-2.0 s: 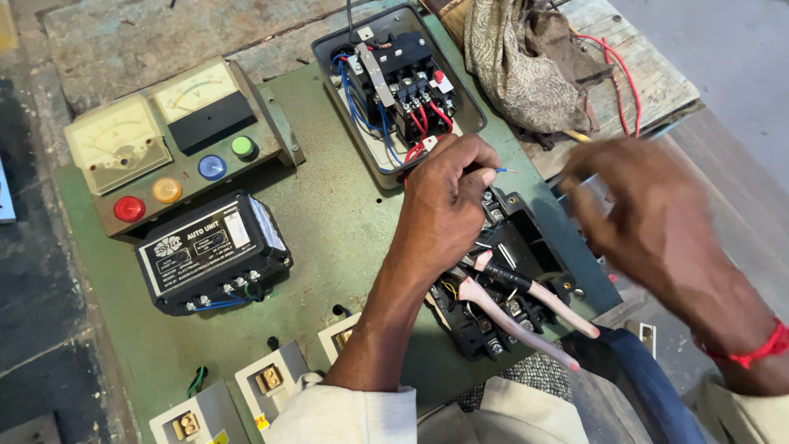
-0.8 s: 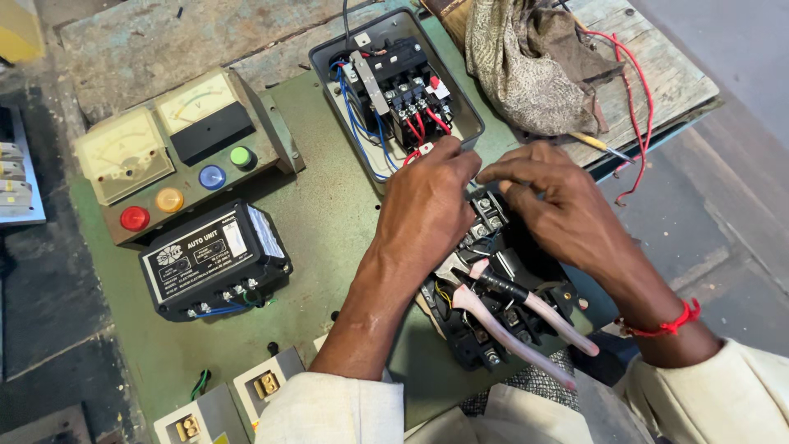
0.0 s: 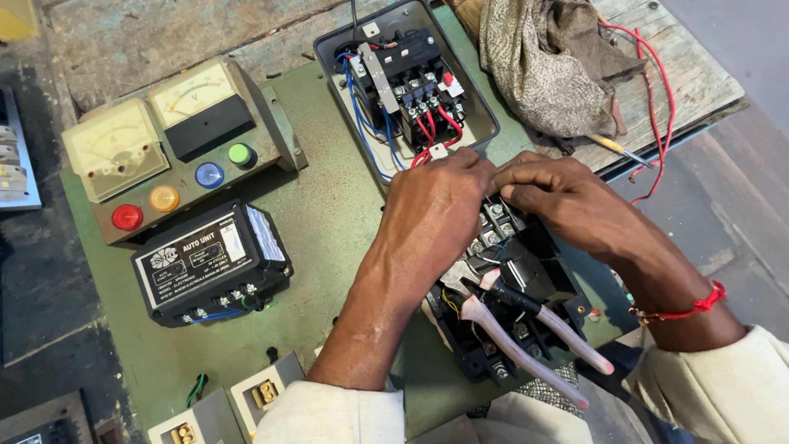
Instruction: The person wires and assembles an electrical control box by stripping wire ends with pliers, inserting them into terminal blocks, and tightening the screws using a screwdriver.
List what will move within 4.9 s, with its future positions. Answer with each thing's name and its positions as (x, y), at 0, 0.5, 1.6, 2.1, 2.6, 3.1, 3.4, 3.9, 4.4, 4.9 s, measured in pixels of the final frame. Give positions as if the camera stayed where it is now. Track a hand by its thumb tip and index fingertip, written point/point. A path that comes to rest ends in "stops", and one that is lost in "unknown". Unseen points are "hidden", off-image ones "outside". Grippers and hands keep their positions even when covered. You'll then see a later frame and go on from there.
green-handled screwdriver with yellow shaft: (597, 138) (597, 138) (597, 138) (597, 138) (603, 138) (613, 120) (594, 144) (713, 130) (631, 164) (601, 188)
left hand: (468, 195)/(481, 182) (467, 204)/(480, 185) (466, 202)/(481, 187) (472, 203)/(486, 185) (469, 207)/(483, 188) (468, 211)/(482, 190) (470, 209)/(485, 188) stops
right hand: (509, 197)/(491, 196) (510, 198)/(491, 198) (509, 200)/(493, 195) (504, 219)/(496, 193) (606, 150)/(607, 135) (656, 114)/(643, 111) (630, 157)/(635, 162) (630, 164)/(620, 165) (552, 196)/(543, 190) (525, 206)/(534, 192)

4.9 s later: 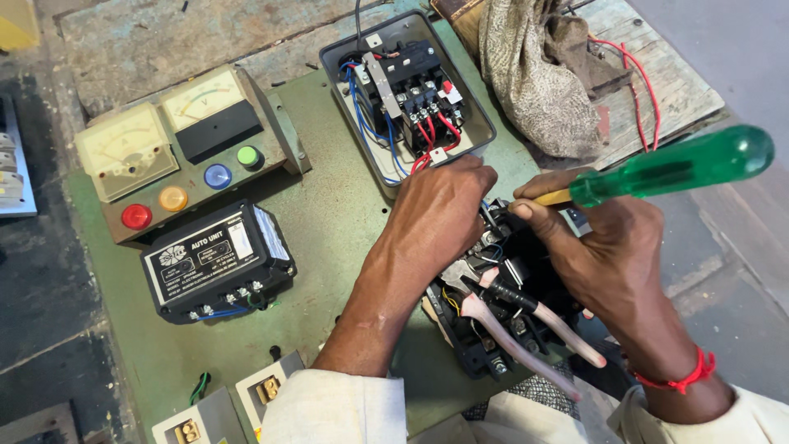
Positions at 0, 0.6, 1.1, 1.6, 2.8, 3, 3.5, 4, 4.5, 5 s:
green-handled screwdriver with yellow shaft: (592, 190) (617, 184) (620, 163) (602, 156) (586, 142) (580, 137) (577, 142) (574, 142) (556, 145) (562, 135)
left hand: (467, 207)/(479, 192) (466, 203)/(484, 187) (466, 205)/(485, 187) (466, 207)/(485, 189) (467, 205)/(487, 186) (464, 203)/(487, 183) (465, 204)/(485, 189) (464, 202)/(479, 188) (510, 200)/(526, 138) (534, 167)/(535, 159)
right hand: (521, 207)/(530, 194) (536, 190)/(541, 183) (541, 191)/(540, 183) (530, 190)/(550, 181) (523, 185)/(521, 165) (512, 182)/(536, 175) (512, 188)/(520, 173) (517, 196)/(513, 186) (509, 195)/(516, 183) (788, 43)/(609, 74)

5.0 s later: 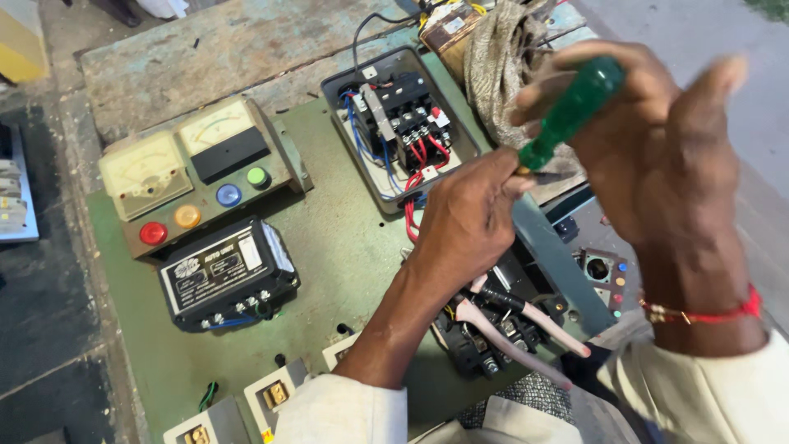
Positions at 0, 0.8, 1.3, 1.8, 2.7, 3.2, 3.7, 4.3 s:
green-handled screwdriver with yellow shaft: (536, 153) (530, 171) (527, 170) (521, 173) (548, 157) (539, 162) (538, 169) (532, 174)
left hand: (516, 182)/(516, 175) (507, 196)/(526, 170) (494, 199)/(518, 168) (486, 205)/(509, 183) (474, 203)/(498, 201) (493, 207)/(500, 201) (512, 206)/(517, 191) (509, 205)/(516, 195)
right hand: (693, 79)/(567, 103) (587, 78)/(592, 135) (578, 65)/(588, 121) (550, 58)/(557, 127) (650, 37)/(622, 112) (655, 33)/(610, 119) (604, 59)/(593, 130) (594, 49)/(579, 131)

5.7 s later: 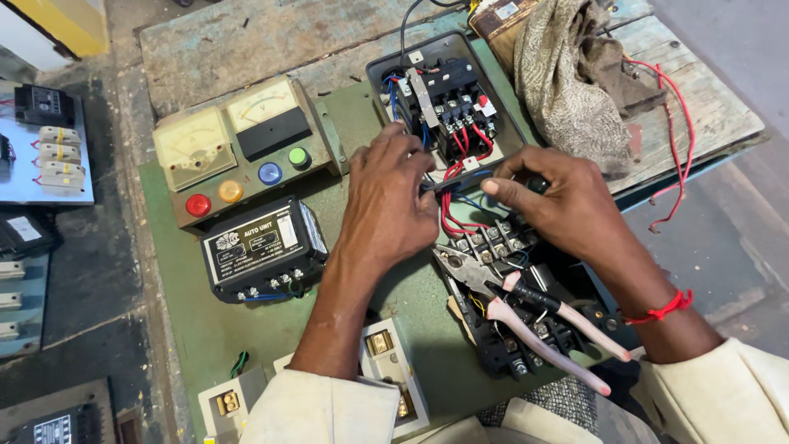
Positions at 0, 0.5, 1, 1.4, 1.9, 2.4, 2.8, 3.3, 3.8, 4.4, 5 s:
green-handled screwdriver with yellow shaft: (540, 184) (540, 184) (540, 184) (540, 184) (540, 184) (540, 184) (540, 184) (590, 173) (653, 159) (612, 149) (579, 170)
left hand: (419, 202)/(428, 167) (413, 181)/(415, 162) (432, 179)/(423, 173) (432, 168)/(412, 155) (423, 163)/(403, 140) (421, 171)/(397, 136) (420, 170)/(405, 149) (423, 161)/(413, 150) (513, 206)/(530, 191) (506, 209)/(534, 198) (529, 207)/(536, 198)
right hand: (487, 188)/(499, 180) (481, 198)/(488, 180) (467, 207)/(468, 193) (477, 207)/(471, 186) (480, 215)/(466, 193) (488, 216)/(476, 193) (488, 218)/(473, 190) (536, 160)/(513, 151) (788, 43)/(739, 65) (741, 16)/(680, 77) (669, 94)/(617, 147)

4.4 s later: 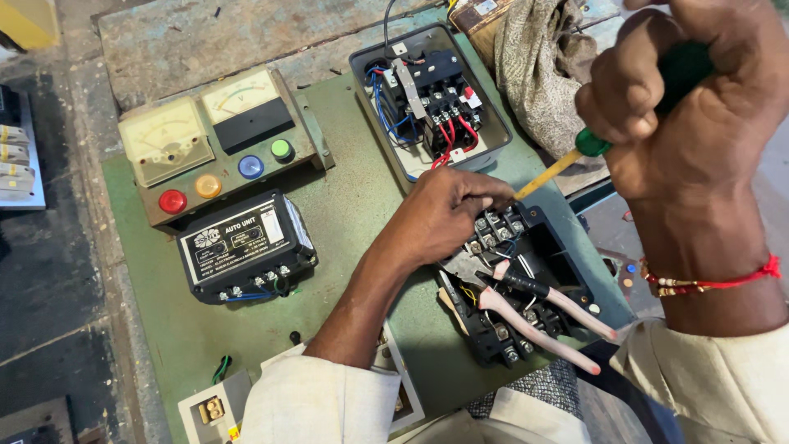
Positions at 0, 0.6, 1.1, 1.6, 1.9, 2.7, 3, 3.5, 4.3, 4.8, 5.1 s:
green-handled screwdriver with yellow shaft: (590, 143) (555, 165) (526, 170) (553, 143) (565, 168) (579, 166) (591, 183) (599, 183) (634, 182) (610, 147) (531, 170)
left hand: (488, 204)/(514, 193) (511, 201)/(517, 192) (507, 209)/(515, 192) (462, 204)/(490, 187) (453, 217)/(491, 182) (456, 220)/(487, 183) (461, 220)/(495, 184) (453, 219)/(488, 196) (459, 224)/(494, 199) (464, 225)/(489, 212) (463, 222)/(486, 212)
right hand: (711, 16)/(656, 73) (652, 87)/(600, 139) (576, 48)/(578, 133) (678, 15)/(608, 114) (703, 24)/(617, 117) (601, 157)/(622, 125) (601, 165)/(626, 128) (615, 181)/(641, 117) (693, 177)/(721, 133) (628, 167)/(669, 180) (533, 192)/(549, 170)

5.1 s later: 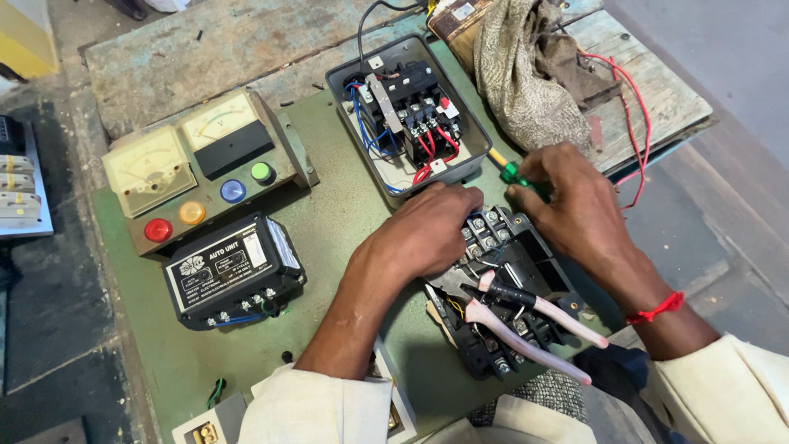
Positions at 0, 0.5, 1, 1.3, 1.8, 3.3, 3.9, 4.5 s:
left hand: (445, 230)/(469, 217) (447, 228)/(466, 211) (442, 222)/(463, 186) (436, 226)/(461, 203) (439, 240)/(452, 200) (448, 226)/(451, 222) (456, 206)/(463, 201) (463, 211)/(469, 207)
right hand: (515, 195)/(529, 172) (502, 226)/(490, 212) (488, 231)/(471, 209) (488, 234)/(468, 214) (488, 232)/(480, 224) (485, 227)/(483, 213) (485, 227)/(490, 189) (489, 213)/(493, 205)

